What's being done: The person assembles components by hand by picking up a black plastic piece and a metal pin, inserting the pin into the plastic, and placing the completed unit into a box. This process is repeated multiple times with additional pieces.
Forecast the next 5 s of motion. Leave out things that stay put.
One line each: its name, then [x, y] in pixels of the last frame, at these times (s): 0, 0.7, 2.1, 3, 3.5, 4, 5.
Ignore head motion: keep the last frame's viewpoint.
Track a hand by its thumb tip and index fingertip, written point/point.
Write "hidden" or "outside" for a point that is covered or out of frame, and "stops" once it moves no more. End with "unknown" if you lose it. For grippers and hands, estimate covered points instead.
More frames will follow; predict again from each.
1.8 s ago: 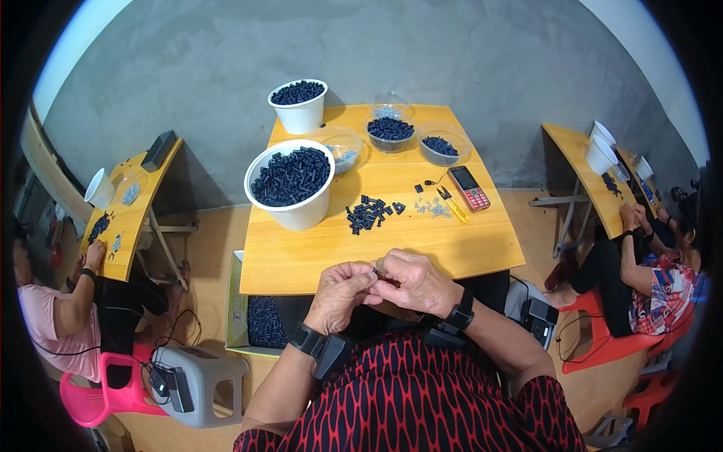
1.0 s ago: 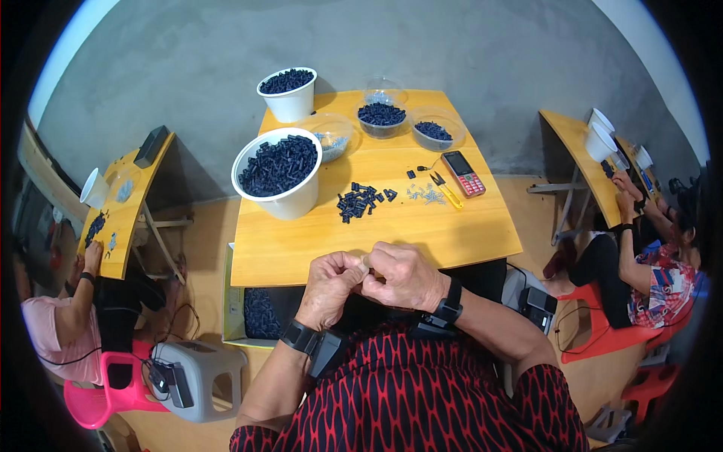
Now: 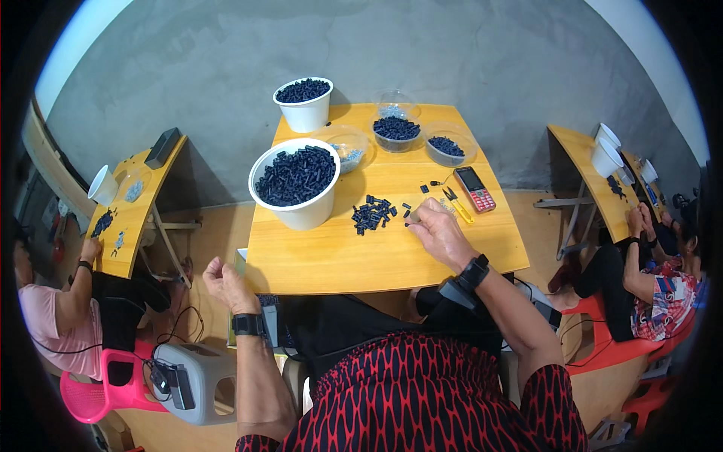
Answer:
black plastic housing: [408, 225] [394, 266] [383, 275] [383, 273] [384, 275] [385, 275] [362, 262]
left hand: [225, 264]/[221, 261] [384, 272]/[381, 262] [381, 278]/[380, 273] [383, 276]/[381, 274] [383, 279]/[381, 277] [383, 276]/[381, 275] [361, 265]/[358, 264]
right hand: [416, 223]/[416, 221] [399, 269]/[396, 260] [444, 230]/[440, 226] [395, 273]/[398, 270] [397, 272]/[398, 266] [399, 270]/[396, 271] [393, 227]/[391, 224]

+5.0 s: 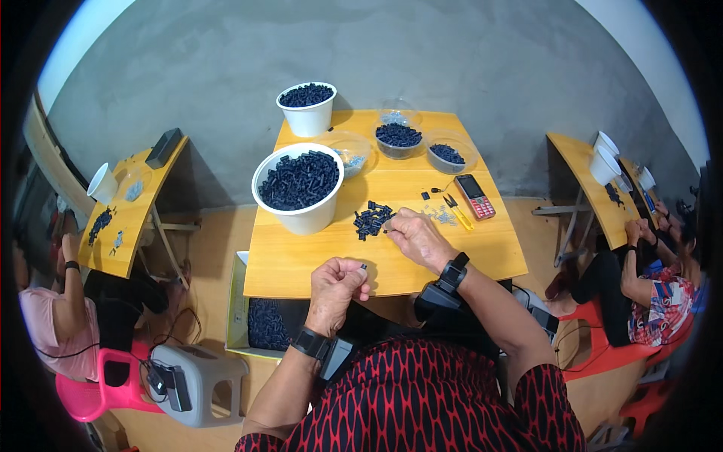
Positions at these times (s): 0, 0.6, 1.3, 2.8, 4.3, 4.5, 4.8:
small black plastic insert: [385, 231] [387, 259] [376, 266] hidden hidden hidden hidden
left hand: [362, 269]/[359, 269] [368, 271]/[367, 268] [372, 273]/[371, 270] [370, 274]/[371, 272] [368, 275]/[370, 279] [365, 273]/[365, 276] [230, 247]/[227, 249]
right hand: [394, 233]/[392, 229] [392, 256]/[392, 256] [382, 258]/[380, 264] [386, 272]/[381, 265] [375, 294]/[380, 286] [375, 289]/[378, 282] [426, 222]/[421, 213]

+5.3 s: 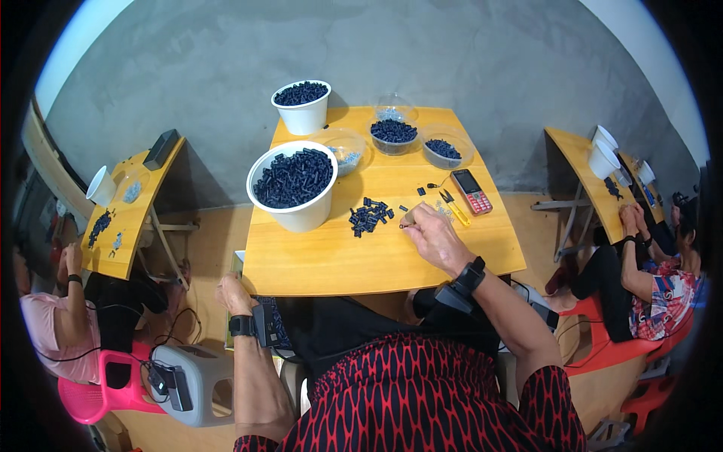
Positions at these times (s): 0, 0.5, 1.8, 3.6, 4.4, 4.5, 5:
black plastic housing: [402, 226] [383, 263] hidden [366, 264] [374, 271] stops
small metal pin: hidden hidden hidden [400, 247] [379, 269] stops
left hand: [231, 270]/[238, 276] [339, 258]/[335, 249] [352, 262]/[347, 265] [363, 266]/[362, 264] [375, 273]/[369, 269] stops
right hand: [412, 229]/[412, 224] [384, 266]/[386, 261] [450, 215]/[448, 213] [406, 246]/[408, 244] [386, 270]/[385, 264] [387, 270]/[384, 263] [386, 273]/[388, 271]

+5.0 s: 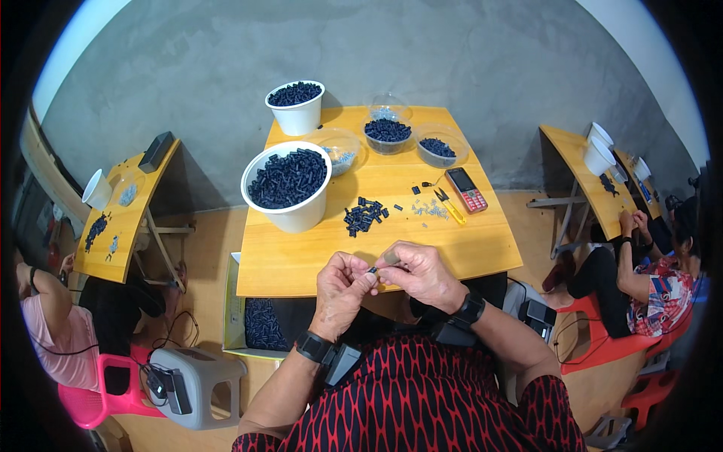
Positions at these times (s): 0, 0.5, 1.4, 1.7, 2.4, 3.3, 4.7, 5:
black plastic housing: [373, 270] [372, 273] [361, 266] [358, 264] [361, 266] [359, 264] [338, 252] [352, 257]
left hand: [374, 273]/[364, 268] [374, 276]/[367, 270] [366, 272]/[360, 270] [361, 269]/[355, 267] [363, 270]/[357, 268] [362, 268]/[356, 268] [340, 256]/[336, 254] [352, 261]/[349, 259]
right hand: [383, 272]/[385, 270] [388, 275]/[385, 271] [424, 237]/[426, 234] [431, 223]/[435, 220] [429, 220]/[434, 219] [440, 228]/[442, 226] [393, 230]/[388, 230] [390, 240]/[382, 233]

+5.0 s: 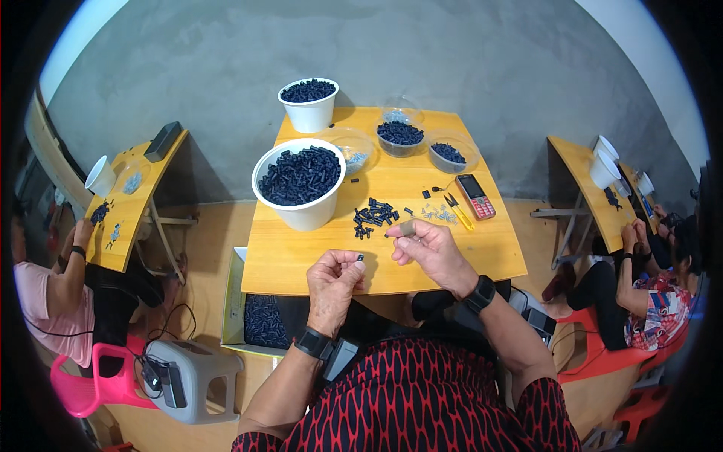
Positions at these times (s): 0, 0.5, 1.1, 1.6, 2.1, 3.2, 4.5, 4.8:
black plastic housing: [360, 258] [373, 264] [376, 267] [378, 270] stops
small black plastic insert: [387, 235] [388, 255] [379, 263] [380, 267] hidden hidden hidden hidden
left hand: [360, 262]/[357, 260] [375, 268]/[372, 266] [378, 272]/[374, 268] [379, 275]/[375, 271] [377, 275]/[375, 272] [376, 276]/[376, 273] [377, 277]/[378, 274] [376, 274]/[384, 276]
right hand: [400, 243]/[392, 236] [394, 256]/[390, 252] [389, 262]/[384, 258] [389, 263]/[386, 266] [386, 270]/[383, 272] [386, 283]/[384, 269] [387, 287]/[386, 267] [385, 284]/[395, 273]

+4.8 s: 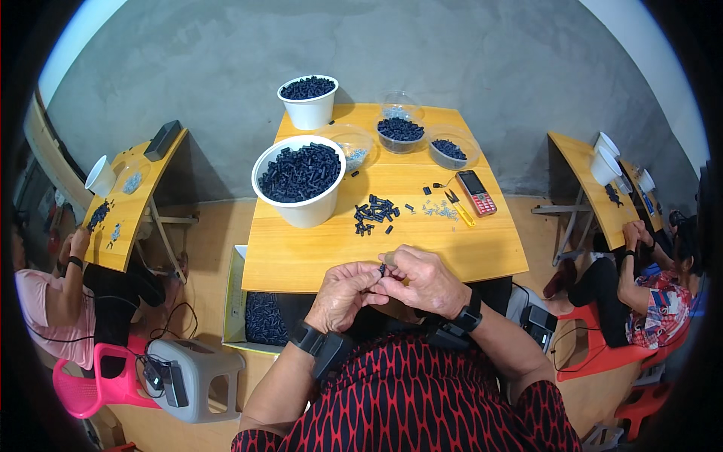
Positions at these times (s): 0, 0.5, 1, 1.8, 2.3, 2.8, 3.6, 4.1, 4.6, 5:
black plastic housing: [389, 229] [389, 229] [389, 229] [389, 229] [389, 229] [394, 232] [390, 281] [376, 269] stops
small metal pin: hidden hidden hidden hidden hidden hidden hidden hidden [407, 246] [387, 263]
left hand: [376, 271]/[385, 273] [381, 277]/[381, 280] [383, 275]/[385, 278] [375, 270]/[377, 274] [278, 236]/[280, 239] [231, 269]/[233, 269] [385, 282]/[384, 277] [377, 273]/[376, 272] [381, 273]/[379, 269] [381, 272]/[381, 267]
right hand: [385, 280]/[396, 270] [383, 292]/[395, 282] [390, 284]/[389, 268] [380, 283]/[382, 274] [405, 238]/[405, 231] [403, 234]/[403, 232] [397, 283]/[398, 281] [454, 228]/[458, 228] [412, 250]/[414, 253] [394, 264]/[390, 262]

